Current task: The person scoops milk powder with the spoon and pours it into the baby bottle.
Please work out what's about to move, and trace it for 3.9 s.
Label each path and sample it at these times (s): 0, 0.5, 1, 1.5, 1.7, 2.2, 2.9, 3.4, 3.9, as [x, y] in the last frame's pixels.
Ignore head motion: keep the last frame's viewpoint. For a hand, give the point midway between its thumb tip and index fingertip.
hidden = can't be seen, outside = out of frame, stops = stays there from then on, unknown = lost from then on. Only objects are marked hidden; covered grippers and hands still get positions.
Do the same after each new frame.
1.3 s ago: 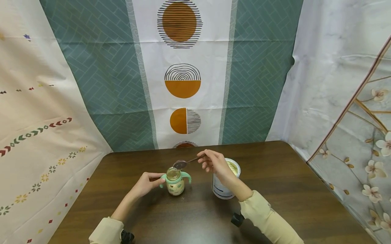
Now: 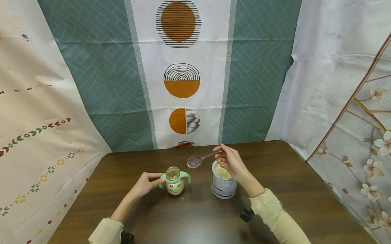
metal spoon: [203, 158] [212, 156] [221, 157] [231, 161] [232, 162] [232, 167] [227, 166] [222, 171] [225, 169]
right hand: [216, 148] [225, 147] [234, 148] [240, 150] [238, 152] [230, 173] [222, 172] [221, 178] [226, 174]

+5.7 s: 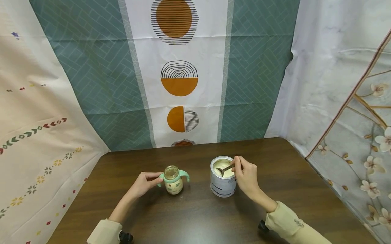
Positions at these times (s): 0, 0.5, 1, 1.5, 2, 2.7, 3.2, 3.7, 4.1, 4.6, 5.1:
metal spoon: [226, 169] [226, 168] [225, 166] [227, 165] [229, 163] [226, 161] [224, 159] [221, 159] [218, 159] [215, 159] [212, 158]
right hand: [232, 161] [234, 160] [237, 161] [240, 160] [242, 158] [240, 156] [237, 155] [235, 153] [232, 153] [229, 153] [225, 153]

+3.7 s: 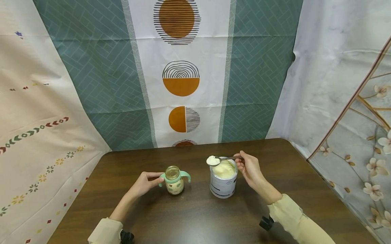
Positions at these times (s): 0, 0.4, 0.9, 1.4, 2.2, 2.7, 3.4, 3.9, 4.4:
metal spoon: [222, 159] [219, 159] [217, 160] [213, 159] [205, 158] [201, 159] [193, 159] [190, 161] [186, 163]
right hand: [236, 154] [233, 154] [231, 154] [226, 153] [218, 153] [214, 154] [207, 154] [203, 156] [198, 158]

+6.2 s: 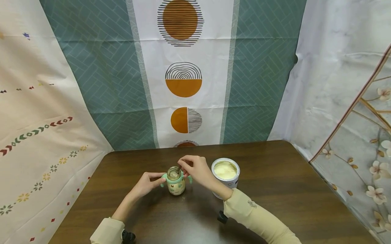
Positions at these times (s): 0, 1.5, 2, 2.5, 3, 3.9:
metal spoon: [178, 170] [181, 168] [182, 167] [184, 165] [186, 163] [197, 156]
right hand: [176, 165] [186, 161] [188, 158] [192, 156] [197, 153] [210, 150]

